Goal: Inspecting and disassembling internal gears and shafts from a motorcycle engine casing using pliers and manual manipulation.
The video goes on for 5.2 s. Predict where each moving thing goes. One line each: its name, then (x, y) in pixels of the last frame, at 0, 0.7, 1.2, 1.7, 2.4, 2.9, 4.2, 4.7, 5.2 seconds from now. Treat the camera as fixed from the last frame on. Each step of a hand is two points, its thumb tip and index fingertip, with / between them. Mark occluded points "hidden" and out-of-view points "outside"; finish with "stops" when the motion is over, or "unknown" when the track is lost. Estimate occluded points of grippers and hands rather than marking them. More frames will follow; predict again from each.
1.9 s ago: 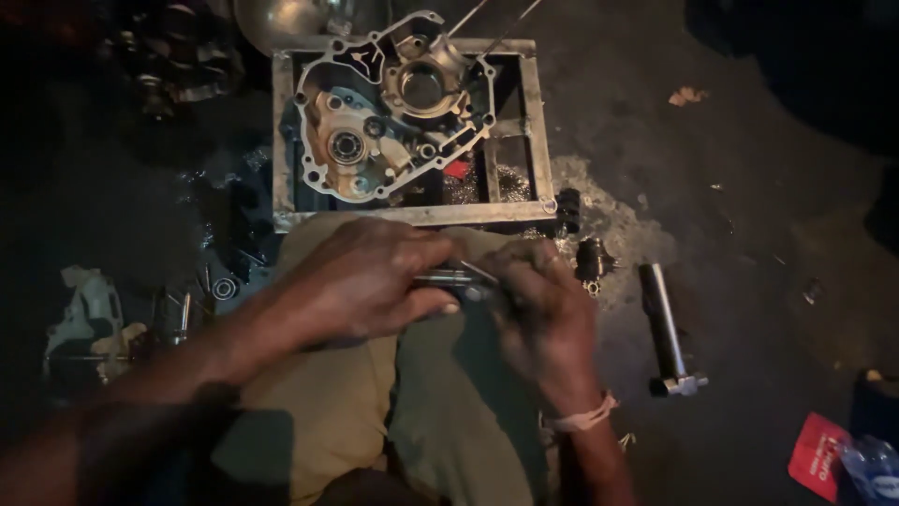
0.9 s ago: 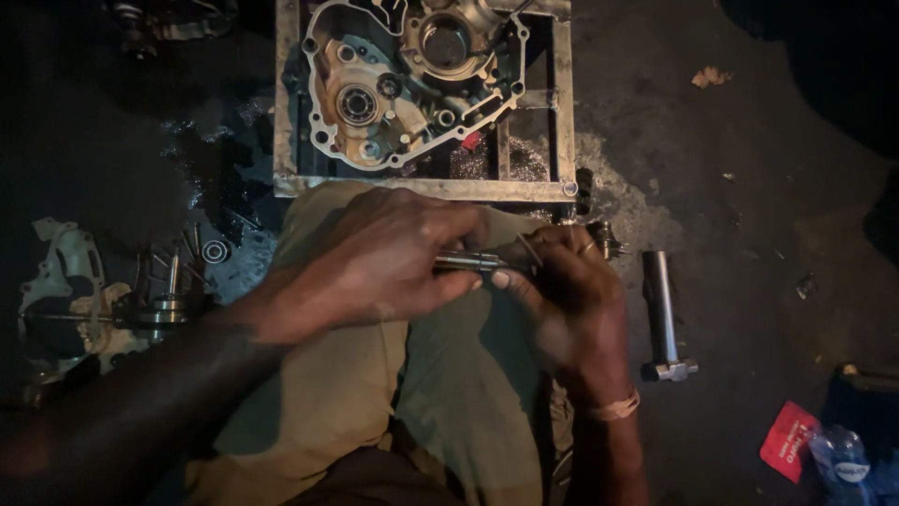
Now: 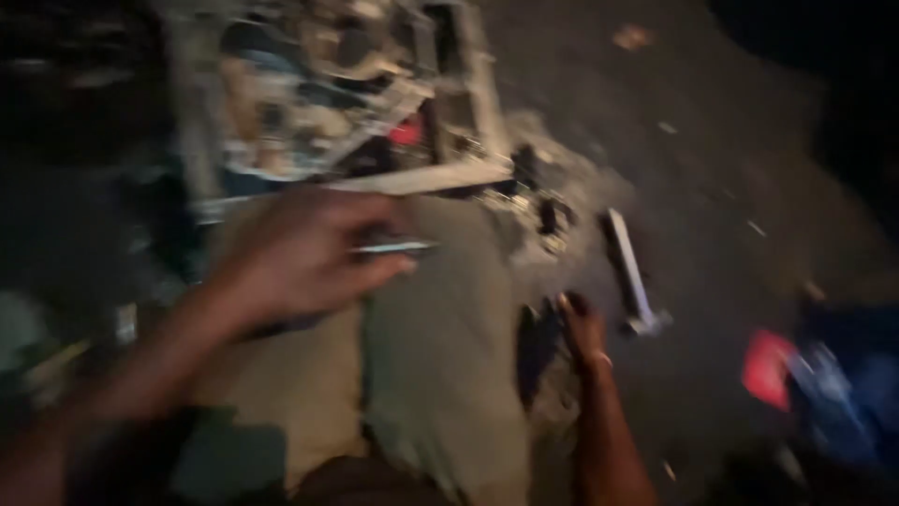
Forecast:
steel splined gear shaft: (391, 247) (387, 229) (402, 273) (413, 276) (404, 273) (399, 276) (404, 276) (407, 290) (410, 291)
circlip pliers: (551, 428) (605, 394) (622, 398) (555, 326) (410, 398) (492, 389) (438, 324) (444, 304) (459, 302)
left hand: (404, 267)/(397, 242) (397, 259)/(397, 235) (410, 293)/(402, 269) (415, 296)/(403, 276) (402, 299)/(400, 271) (404, 300)/(401, 273) (414, 299)/(406, 270) (414, 309)/(396, 286) (415, 306)/(391, 290)
right hand: (559, 298)/(559, 294) (562, 409)/(572, 419) (607, 410)/(610, 398) (636, 318)/(613, 295) (548, 307)/(532, 289) (558, 305)/(542, 291) (554, 288)/(524, 264) (563, 288)/(529, 274) (574, 298)/(528, 275)

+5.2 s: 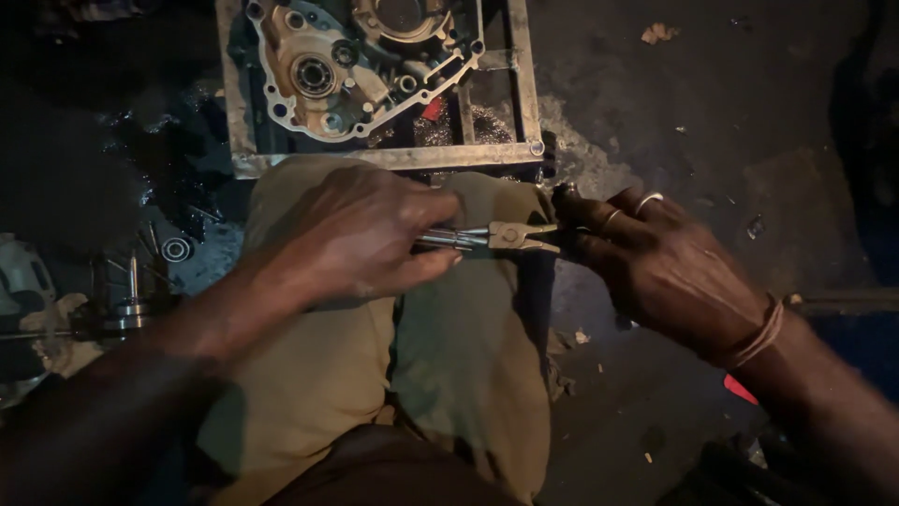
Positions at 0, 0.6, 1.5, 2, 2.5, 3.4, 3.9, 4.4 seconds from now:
left hand: (444, 256)/(419, 238) (444, 262)/(432, 238) (440, 254)/(442, 236) (444, 259)/(427, 240) (445, 258)/(431, 240) (449, 258)/(439, 235) (446, 255)/(437, 235) (450, 260)/(435, 241)
right hand: (603, 257)/(558, 232) (598, 251)/(557, 238) (593, 261)/(556, 245) (588, 257)/(557, 241) (590, 250)/(564, 236) (584, 255)/(560, 212) (594, 265)/(566, 235) (589, 260)/(566, 238)

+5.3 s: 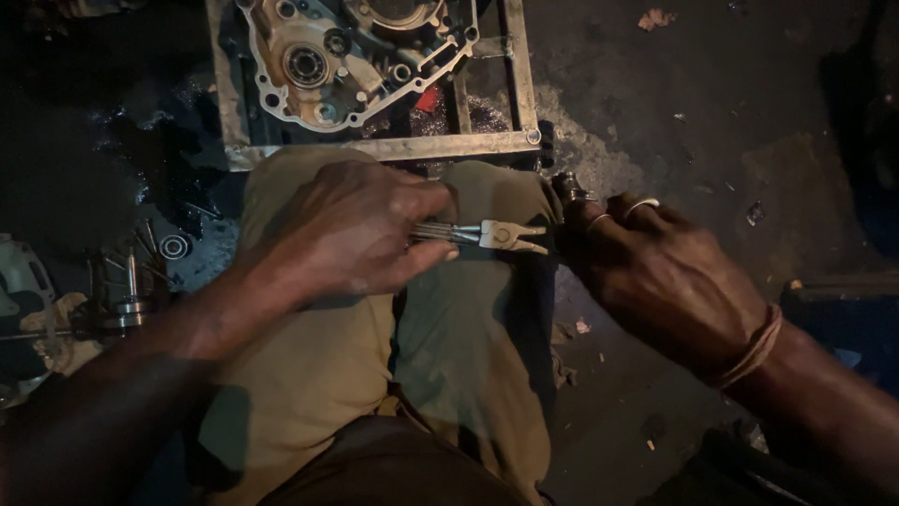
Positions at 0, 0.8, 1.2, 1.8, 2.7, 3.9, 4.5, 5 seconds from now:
steel splined gear shaft: (433, 231) (441, 231) (444, 230) (437, 225) (436, 229) (442, 228) (443, 220) (439, 168)
circlip pliers: (508, 236) (500, 234) (506, 229) (521, 229) (511, 230) (508, 234) (504, 227) (536, 290)
left hand: (441, 254)/(425, 229) (436, 257)/(416, 229) (438, 253)/(434, 216) (446, 249)/(436, 217) (445, 251)/(435, 220) (439, 249)/(432, 216) (446, 238)/(438, 204) (436, 198)/(441, 174)
right hand: (600, 247)/(576, 228) (581, 263)/(536, 235) (596, 254)/(547, 236) (612, 256)/(568, 236) (598, 246)/(567, 233) (604, 258)/(549, 236) (593, 264)/(551, 234) (520, 302)/(525, 298)

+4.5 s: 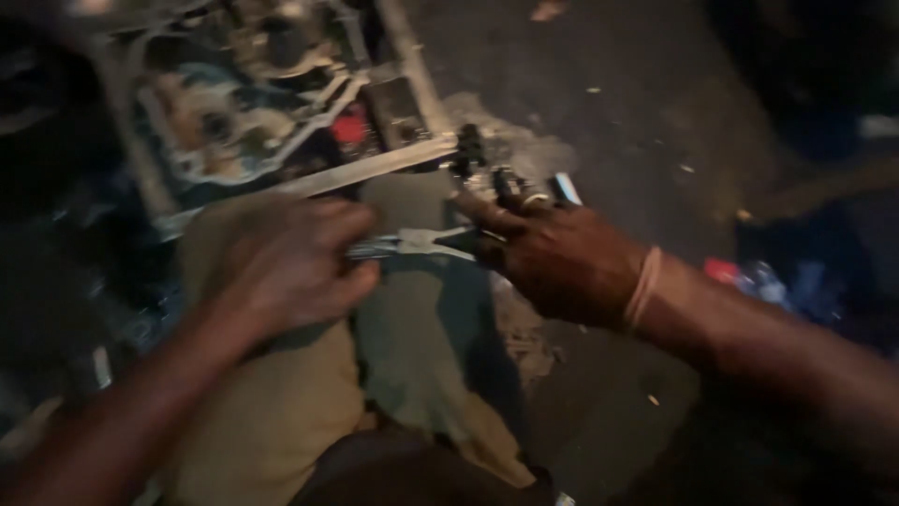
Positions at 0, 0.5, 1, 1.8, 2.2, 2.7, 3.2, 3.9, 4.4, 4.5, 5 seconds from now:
steel splined gear shaft: (365, 250) (348, 204) (338, 195) (317, 213) (368, 230) (435, 252) (445, 248) (452, 260) (409, 248) (378, 265) (446, 419)
circlip pliers: (427, 242) (478, 295) (533, 352) (533, 352) (533, 352) (533, 352) (533, 352) (533, 352) (533, 352) (533, 352) hidden
left hand: (372, 267)/(357, 236) (351, 232)/(353, 209) (343, 220)/(341, 194) (326, 185)/(319, 166) unknown
right hand: (523, 254)/(477, 237) (499, 307)/(504, 301) (495, 268)/(503, 268) (509, 249)/(508, 252) (679, 152)/(681, 144) (509, 301)/(509, 254) (492, 282)/(481, 243) (487, 285)/(480, 261) (526, 240)/(516, 236) (546, 232)/(540, 228) (527, 259)/(523, 246)

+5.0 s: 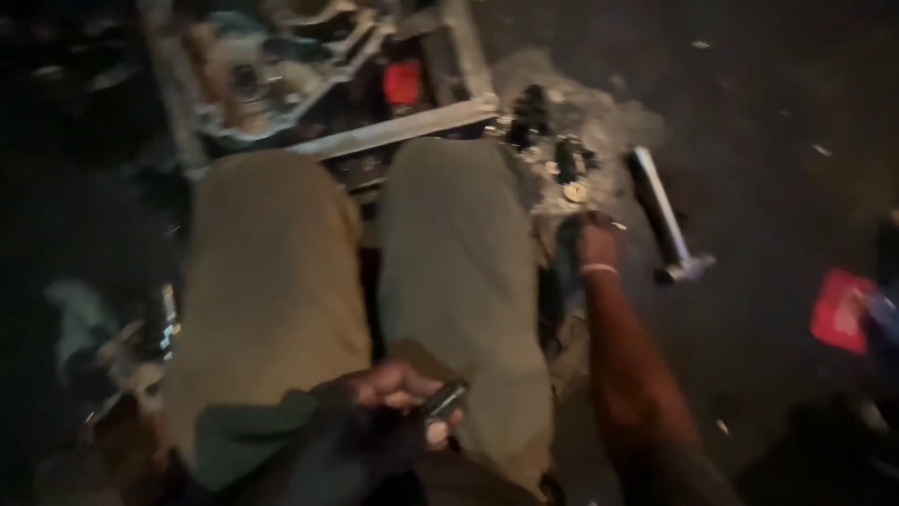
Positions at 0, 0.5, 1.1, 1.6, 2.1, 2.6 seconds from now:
steel splined gear shaft: (440, 402) (404, 386) (72, 69) outside outside outside
left hand: (402, 407)/(436, 404) (396, 400)/(403, 389) outside outside outside outside
right hand: (582, 233)/(579, 218) (587, 217)/(598, 210) outside outside outside outside

